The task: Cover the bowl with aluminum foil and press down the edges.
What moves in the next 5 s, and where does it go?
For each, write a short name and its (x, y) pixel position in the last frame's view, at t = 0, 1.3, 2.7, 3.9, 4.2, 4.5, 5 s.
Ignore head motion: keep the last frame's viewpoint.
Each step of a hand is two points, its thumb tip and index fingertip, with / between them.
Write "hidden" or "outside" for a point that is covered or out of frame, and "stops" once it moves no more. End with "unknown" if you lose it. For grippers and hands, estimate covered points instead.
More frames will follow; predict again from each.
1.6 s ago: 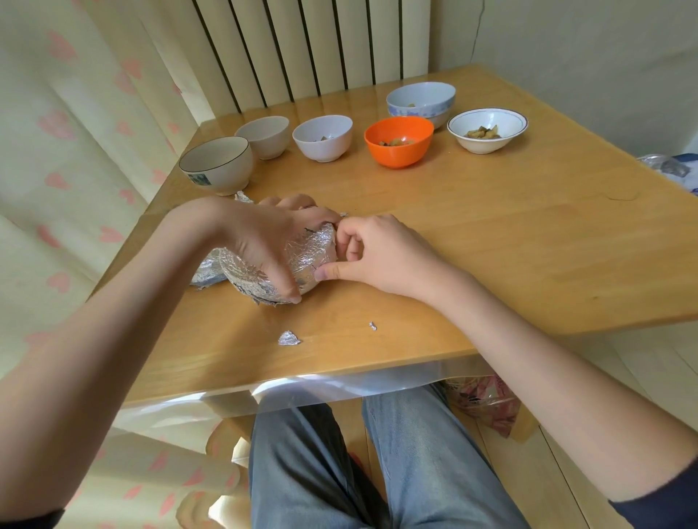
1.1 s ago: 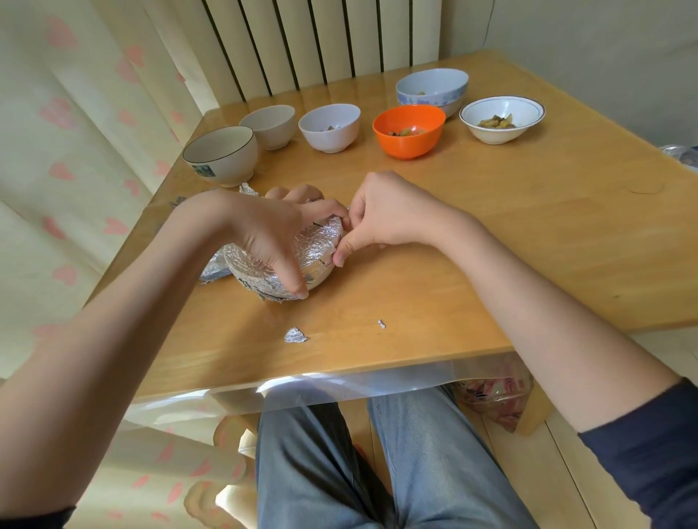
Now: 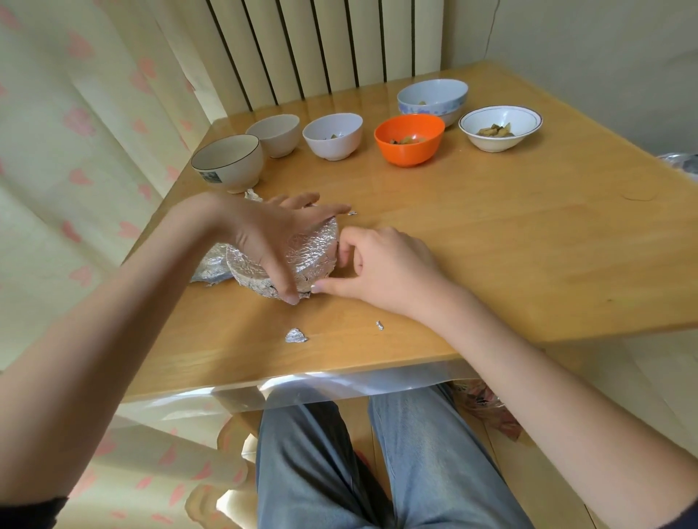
left hand: (292, 313)/(350, 207) (286, 309)/(347, 222) (290, 298)/(331, 210) (303, 329)/(332, 184) (210, 208)/(240, 215) (205, 235)/(233, 222) (197, 219)/(241, 221)
right hand: (310, 284)/(343, 262) (310, 288)/(338, 272) (301, 284)/(356, 284) (364, 252)/(376, 254) (345, 198)/(340, 201) (299, 183)/(284, 201) (326, 170)/(316, 199)

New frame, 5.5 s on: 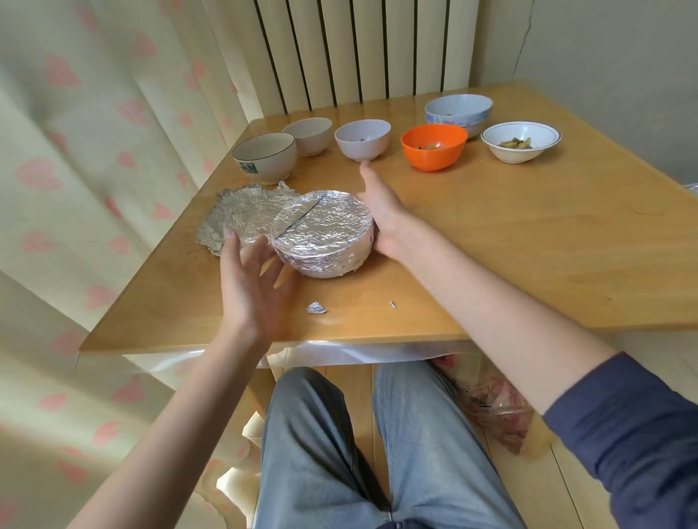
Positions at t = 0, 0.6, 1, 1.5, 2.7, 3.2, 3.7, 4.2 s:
left hand: (236, 232)/(277, 234) (251, 189)/(288, 192) (267, 190)/(312, 201) (268, 182)/(318, 203) (342, 280)/(386, 221) (336, 274)/(384, 220) (328, 276)/(377, 217) (318, 268)/(366, 213)
right hand: (351, 154)/(341, 195) (354, 168)/(351, 200) (351, 171)/(342, 196) (359, 177)/(333, 197) (360, 261)/(380, 241) (369, 262)/(388, 246) (359, 253)/(372, 240) (359, 237)/(369, 224)

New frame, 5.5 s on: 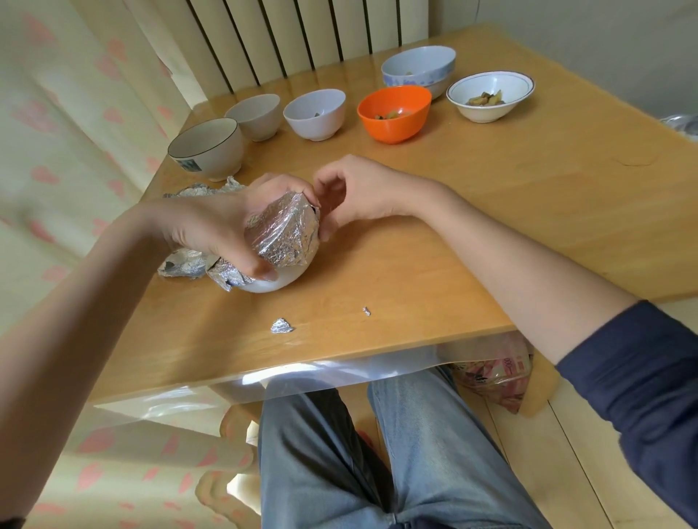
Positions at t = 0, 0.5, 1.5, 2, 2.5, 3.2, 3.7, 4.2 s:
foil-covered blue-patterned bowl: (269, 243) (277, 241) (270, 245) (278, 251) (284, 251) stops
left hand: (280, 283)/(320, 195) (289, 269)/(333, 207) (278, 291)/(329, 216) (292, 299)/(347, 222) (298, 318)/(357, 192) (298, 305)/(351, 225) (298, 305)/(351, 223) (301, 299)/(346, 224)
right hand: (312, 244)/(321, 216) (317, 269)/(337, 242) (315, 242)/(338, 224) (321, 244)/(334, 221) (358, 255)/(355, 242) (354, 282)/(333, 258) (361, 264)/(341, 244) (365, 293)/(345, 266)

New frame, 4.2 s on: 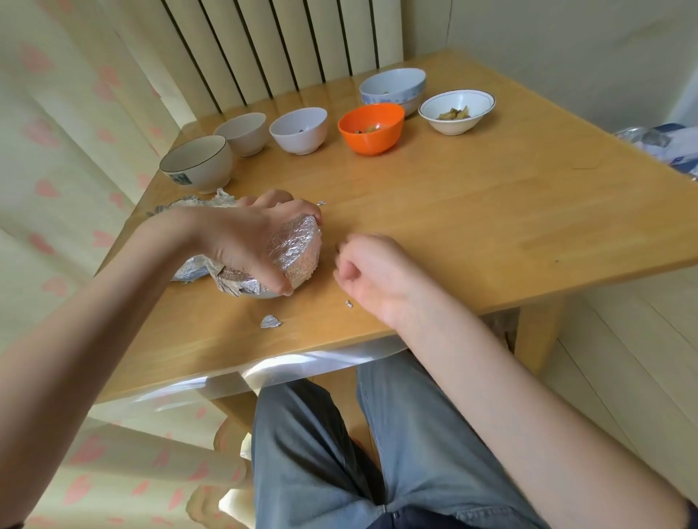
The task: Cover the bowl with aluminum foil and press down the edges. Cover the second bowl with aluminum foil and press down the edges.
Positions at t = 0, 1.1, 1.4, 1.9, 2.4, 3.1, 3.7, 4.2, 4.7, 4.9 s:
foil-covered blue-patterned bowl: (270, 253) (257, 253) (256, 254) (253, 252) (257, 253) (255, 253) (254, 251) (252, 250) (378, 163) (437, 149)
left hand: (288, 294)/(328, 224) (294, 284)/(308, 213) (298, 287)/(307, 211) (310, 298)/(307, 202) (257, 305)/(309, 207) (258, 306)/(309, 208) (256, 309)/(258, 170) (179, 249)/(222, 223) (296, 143)/(355, 142) (355, 126)/(410, 130)
right hand: (347, 286)/(328, 264) (288, 322)/(318, 250) (298, 307)/(328, 238) (355, 278)/(354, 226) (306, 317)/(308, 244) (273, 361)/(282, 271) (361, 276)/(328, 246) (280, 192)/(279, 214) (433, 112)/(393, 131) (500, 100)/(459, 116)

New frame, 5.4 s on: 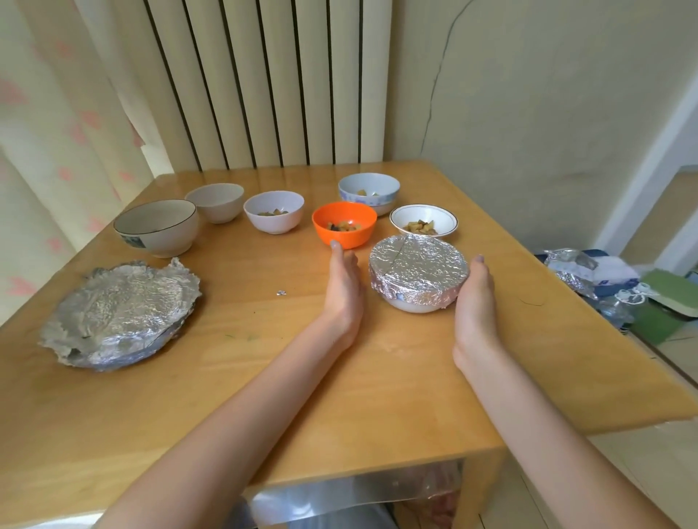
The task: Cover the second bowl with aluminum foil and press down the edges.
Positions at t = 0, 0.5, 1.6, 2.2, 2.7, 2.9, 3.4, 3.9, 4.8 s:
cream bowl with dark rim and green motif: (157, 228) (157, 228) (157, 228) (163, 224) (181, 254) (185, 294) hidden hidden hidden
round aluminum foil sheet: (122, 311) (108, 304) (186, 234) (239, 245) (218, 211) (227, 269) (245, 301) (241, 311) (245, 307)
left hand: (342, 236)/(372, 245) (187, 317)/(151, 317) (95, 245)/(75, 221) (153, 234)/(154, 231) (189, 283)/(190, 265) (214, 326)/(224, 294) (214, 365)/(236, 325) (217, 317)/(197, 336) (224, 306)/(190, 294)
right hand: (473, 257)/(456, 259) (304, 281)/(301, 231) (262, 223)/(268, 229) (292, 226)/(301, 228) (289, 198)/(284, 200) (286, 233)/(281, 234) (289, 255)/(297, 258) (300, 262)/(290, 255) (307, 263)/(300, 259)

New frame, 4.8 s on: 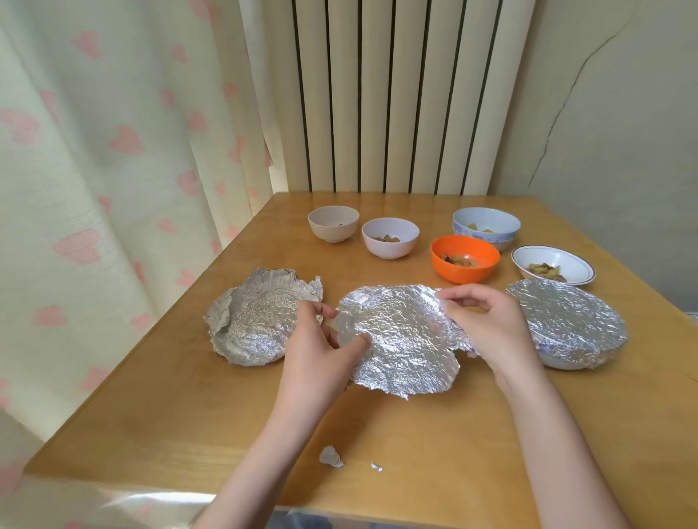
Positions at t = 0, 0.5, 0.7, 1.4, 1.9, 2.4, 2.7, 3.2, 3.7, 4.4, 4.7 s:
round aluminum foil sheet: (400, 337) (401, 339) (398, 339) (389, 339) (388, 342) (404, 342) (405, 340) (405, 342) (400, 347) (400, 344) (408, 352)
left hand: (364, 329)/(337, 313) (365, 328)/(338, 318) (345, 311)/(330, 320) (396, 376)/(368, 285) (397, 368)/(365, 293) (440, 391)/(403, 272) (435, 388)/(403, 277) (435, 388)/(400, 287) (395, 283)/(379, 252) (357, 271)/(405, 303) (355, 290)/(376, 327)
right hand: (441, 298)/(437, 294) (443, 300)/(439, 294) (445, 293)/(441, 288) (382, 337)/(397, 280) (381, 344)/(388, 283) (386, 345)/(397, 275) (397, 327)/(412, 276) (413, 319)/(415, 294) (471, 296)/(457, 297) (455, 313)/(431, 311) (451, 301)/(436, 325)

